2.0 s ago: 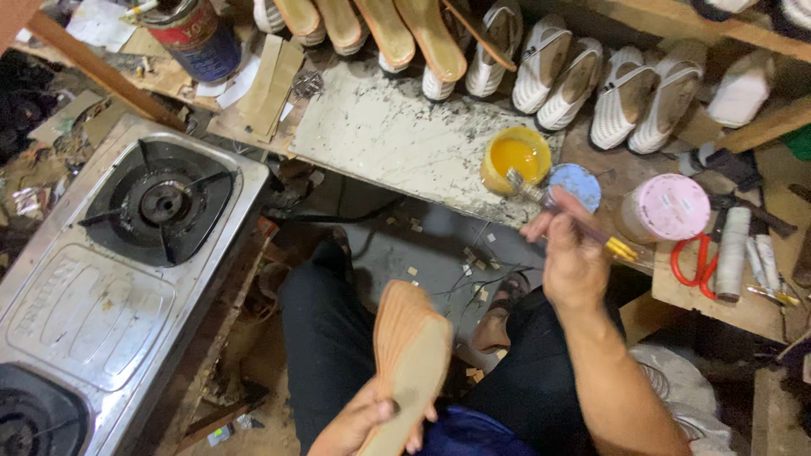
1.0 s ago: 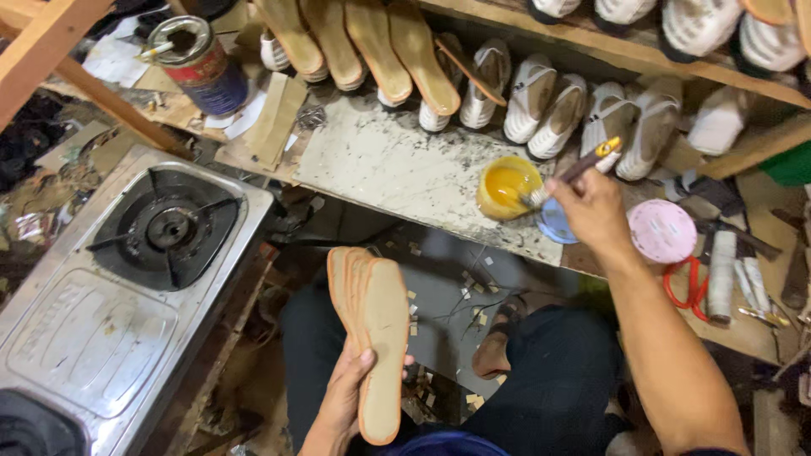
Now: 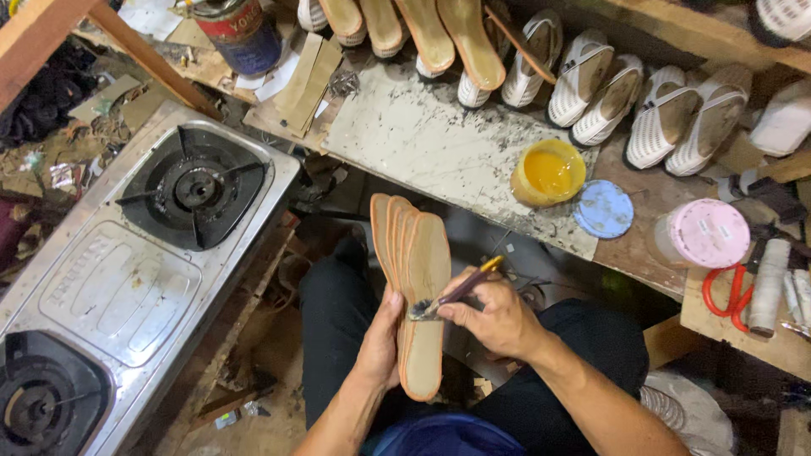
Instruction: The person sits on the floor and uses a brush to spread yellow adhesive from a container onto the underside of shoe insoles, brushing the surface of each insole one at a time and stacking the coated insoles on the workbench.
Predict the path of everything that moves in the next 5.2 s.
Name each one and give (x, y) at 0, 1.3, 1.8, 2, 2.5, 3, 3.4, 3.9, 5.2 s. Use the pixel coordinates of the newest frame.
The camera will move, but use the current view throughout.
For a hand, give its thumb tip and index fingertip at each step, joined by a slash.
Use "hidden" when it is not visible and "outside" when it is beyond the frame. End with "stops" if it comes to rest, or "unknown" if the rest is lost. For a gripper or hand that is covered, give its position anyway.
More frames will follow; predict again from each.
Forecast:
glue brush with dark handle and yellow tip: (459, 290) (603, 174) (508, 237) (480, 286) (476, 280) (458, 296) (439, 342) (577, 160) (465, 314)
stack of tan orange-edged insoles: (413, 291) (380, 317) (416, 317) (406, 307) (410, 307) (413, 304) (393, 292) (383, 308) (392, 261)
tan orange-edged insole: (424, 304) (391, 329) (424, 334) (415, 326) (420, 327) (421, 323) (404, 305) (395, 316) (410, 275)
left hand: (401, 294)/(415, 263) (382, 324)/(398, 293) (409, 334)/(421, 287) (404, 323)/(414, 279) (408, 326)/(413, 277) (410, 319)/(417, 274) (390, 297)/(398, 262) (376, 307)/(381, 271) (399, 278)/(385, 234)
right hand: (442, 310)/(443, 304) (576, 191)/(585, 185) (485, 259)/(483, 251) (463, 307)/(463, 300) (461, 296)/(461, 283) (445, 311)/(445, 298) (433, 357)/(432, 343) (558, 169)/(568, 168) (440, 335)/(443, 321)

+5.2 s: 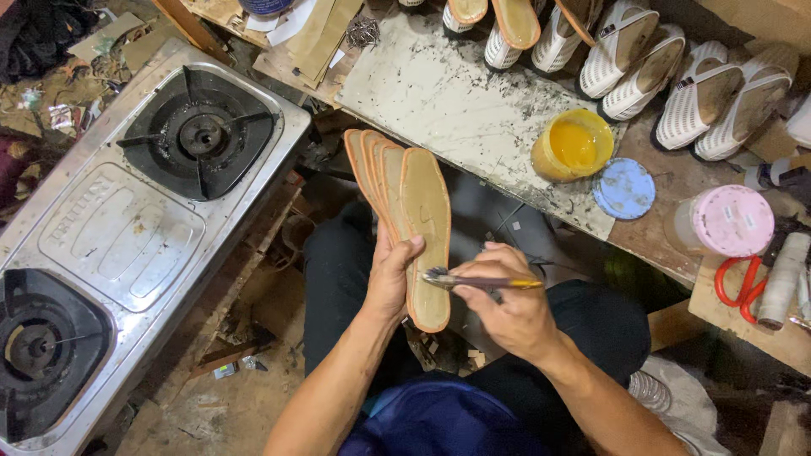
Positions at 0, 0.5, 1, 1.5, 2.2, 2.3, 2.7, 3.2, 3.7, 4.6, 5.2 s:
glue brush with dark handle and yellow tip: (483, 281) (471, 336) (466, 361) (569, 236) (488, 299) (470, 304) (481, 291) (679, 145) (659, 62) (662, 92) (611, 129)
stack of tan orange-edged insoles: (408, 223) (401, 226) (406, 230) (430, 263) (374, 236) (380, 236) (391, 233) (360, 260) (357, 255) (376, 269) (386, 279)
tan orange-edged insole: (426, 238) (420, 238) (425, 245) (446, 287) (405, 251) (412, 250) (416, 248) (618, 72) (608, 26) (596, 32) (596, 32)
tan orange-edged insole: hidden hidden hidden hidden hidden hidden hidden (371, 270) (368, 266) (386, 279) (398, 288)
left hand: (415, 240)/(402, 194) (407, 241)/(395, 195) (416, 248)/(403, 201) (437, 295)/(431, 233) (409, 264)/(378, 216) (414, 263)/(378, 214) (421, 263)/(386, 215) (380, 269)/(368, 233) (372, 273)/(361, 240) (374, 273)/(375, 245) (389, 280)/(387, 250)
right hand: (455, 301)/(460, 286) (455, 339)/(458, 319) (440, 357)/(444, 343) (524, 238)/(534, 227) (472, 311)/(482, 278) (455, 329)/(475, 278) (464, 316)/(487, 263) (650, 165)/(705, 111) (639, 77)/(687, 28) (656, 92)/(661, 69) (599, 136)/(605, 138)

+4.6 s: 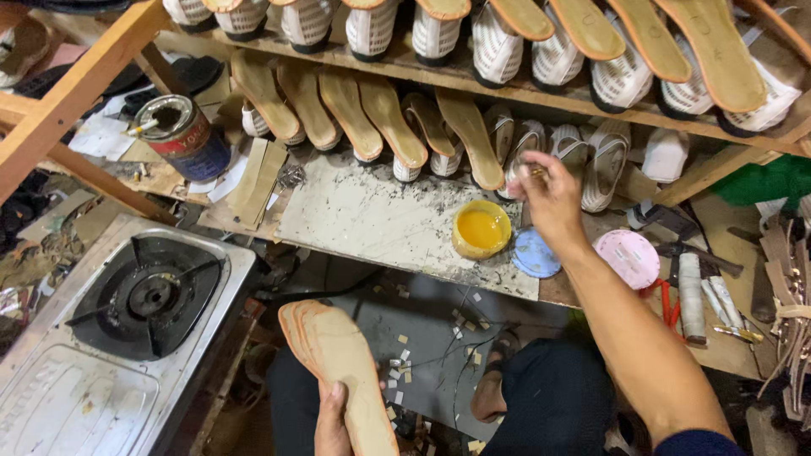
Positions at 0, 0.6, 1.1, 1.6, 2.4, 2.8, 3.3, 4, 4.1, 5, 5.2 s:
glue brush with dark handle and yellow tip: (527, 175) (501, 208) (520, 229) (438, 289) (432, 395) (509, 217) (518, 236) (434, 309) (447, 288) (413, 399) (447, 317)
stack of tan orange-edged insoles: (340, 377) (349, 385) (368, 379) (397, 380) (341, 360) (349, 391) (364, 385) (387, 389) (387, 389) (370, 375) (377, 382)
tan orange-edged insole: (351, 385) (362, 391) (382, 388) (408, 392) (355, 370) (361, 402) (374, 399) (398, 404) (398, 404) (379, 392) (387, 399)
left hand: (336, 383)/(336, 354) (350, 387)/(346, 355) (372, 398)/(370, 353) (399, 410)/(400, 357) (338, 376)/(344, 335) (342, 402)/(355, 361) (356, 400)/(371, 358) (376, 410)/(394, 362) (375, 409)/(394, 362) (363, 395)/(374, 349) (368, 402)/(380, 353)
right hand: (522, 175)/(520, 159) (493, 216)/(500, 215) (509, 235)/(506, 235) (415, 310)/(421, 297) (421, 432)/(420, 415) (493, 229)/(500, 225) (498, 256)/(499, 249) (419, 335)/(417, 327) (426, 315)/(425, 308) (409, 403)/(404, 388) (421, 337)/(421, 325)

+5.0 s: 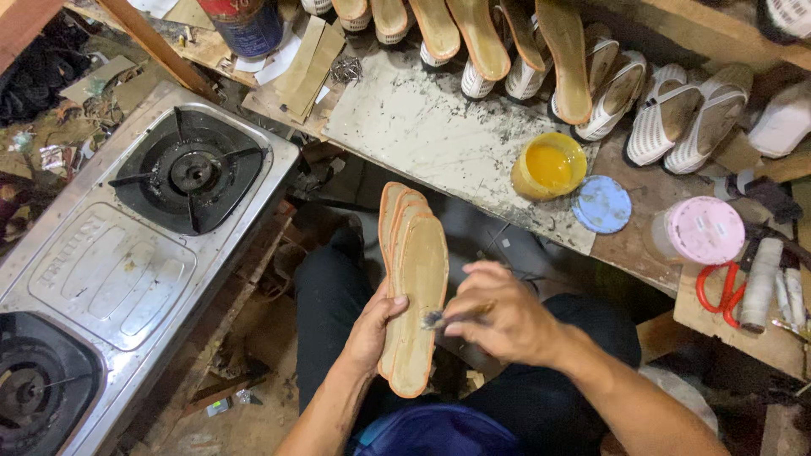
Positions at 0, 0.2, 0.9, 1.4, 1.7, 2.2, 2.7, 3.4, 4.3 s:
glue brush with dark handle and yellow tip: (459, 315) (513, 242) (586, 169) (611, 153) (536, 226) (475, 303) (446, 374) (471, 325) (458, 313)
stack of tan orange-edged insoles: (412, 286) (418, 294) (399, 292) (387, 286) (397, 266) (399, 255) (397, 255) (407, 261) (372, 252)
tan orange-edged insole: (418, 304) (425, 313) (406, 309) (397, 300) (407, 280) (410, 269) (408, 267) (417, 277) (397, 261)
left hand: (405, 303)/(417, 263) (409, 310)/(424, 268) (393, 308)/(407, 268) (384, 297)/(397, 257) (391, 280)/(398, 238) (393, 266)/(397, 226) (389, 260)/(391, 224) (402, 277)/(407, 236) (392, 273)/(372, 233)
right hand: (453, 319)/(451, 303) (480, 257)/(483, 245) (549, 183)/(552, 177) (579, 167)/(586, 165) (517, 245)/(513, 240) (447, 325)/(449, 311) (435, 367)/(429, 352) (443, 322)/(447, 307) (454, 333)/(470, 282)

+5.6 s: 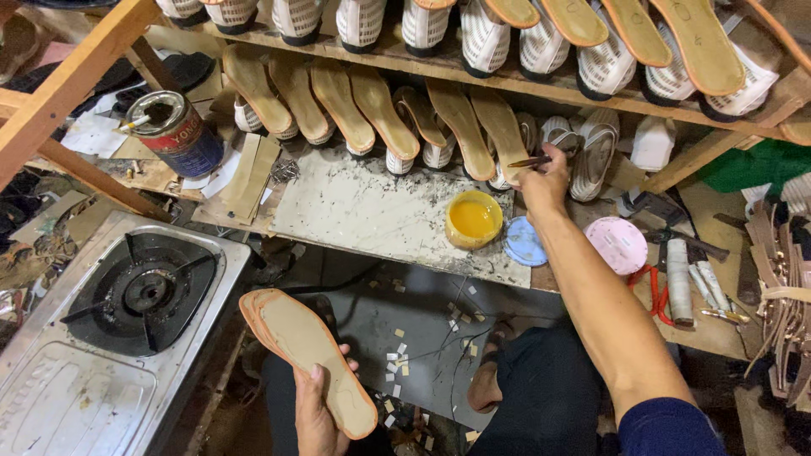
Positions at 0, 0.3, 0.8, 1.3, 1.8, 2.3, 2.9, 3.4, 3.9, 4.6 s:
glue brush with dark handle and yellow tip: (535, 161) (539, 173) (509, 197) (510, 192) (458, 257) (415, 317) (509, 223) (502, 207) (458, 266) (460, 289)
stack of tan orange-edged insoles: (309, 361) (316, 362) (344, 365) (349, 369) (381, 362) (385, 363) (362, 357) (368, 364) (395, 364) (397, 356)
tan orange-edged insole: (318, 366) (324, 368) (353, 372) (355, 378) (388, 374) (391, 375) (367, 367) (373, 374) (400, 377) (402, 368)
left hand: (317, 365)/(315, 336) (317, 366)/(321, 338) (342, 366)/(352, 341) (339, 373)/(358, 344) (379, 380)/(388, 339) (370, 368)/(389, 335) (349, 364)/(376, 337) (356, 380)/(378, 344) (378, 382)/(394, 344) (387, 374)/(396, 334)
right hand: (519, 172)/(544, 141) (528, 181)/(551, 153) (499, 206)/(501, 209) (497, 200)/(499, 206) (453, 270)/(449, 266) (404, 339)/(404, 331) (483, 239)/(486, 234) (492, 219)/(497, 213) (442, 289)/(444, 278) (435, 309)/(436, 303)

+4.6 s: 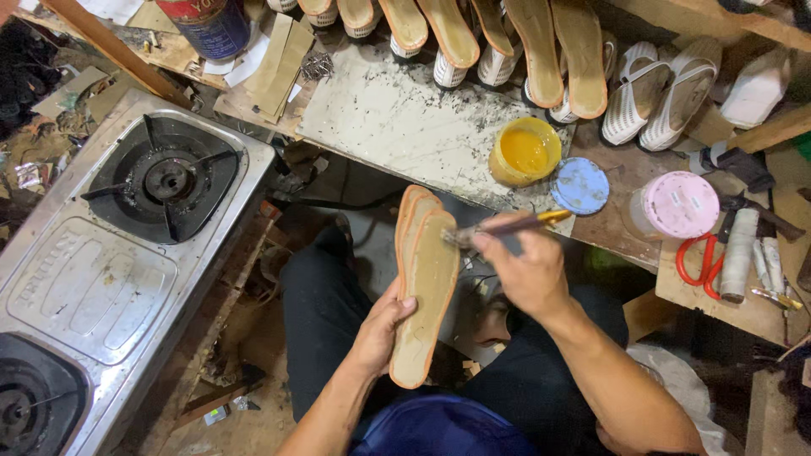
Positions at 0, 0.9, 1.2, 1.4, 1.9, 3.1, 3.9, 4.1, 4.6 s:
glue brush with dark handle and yellow tip: (507, 227) (431, 321) (436, 358) (477, 310) (458, 308) (473, 298) (454, 293) (497, 278) (694, 126)
stack of tan orange-edged insoles: (423, 285) (397, 254) (380, 254) (363, 240) (374, 243) (398, 255) (364, 255) (342, 259) (334, 277)
tan orange-edged insole: (427, 298) (404, 263) (388, 261) (373, 248) (385, 252) (410, 273) (387, 262) (412, 250) (645, 89)
left hand: (412, 302)/(424, 263) (393, 274)/(397, 233) (375, 264)/(375, 223) (368, 260)/(365, 213) (371, 259)/(369, 213) (385, 276)/(392, 227) (382, 280)/(363, 243) (358, 280)/(356, 249) (341, 289)/(345, 261)
right hand: (475, 244)/(477, 238) (415, 332)/(420, 316) (430, 360)/(426, 346) (454, 327)/(454, 314) (429, 316)/(432, 301) (442, 298)/(449, 283) (451, 322)/(457, 266) (488, 297)/(500, 247) (663, 135)/(710, 102)

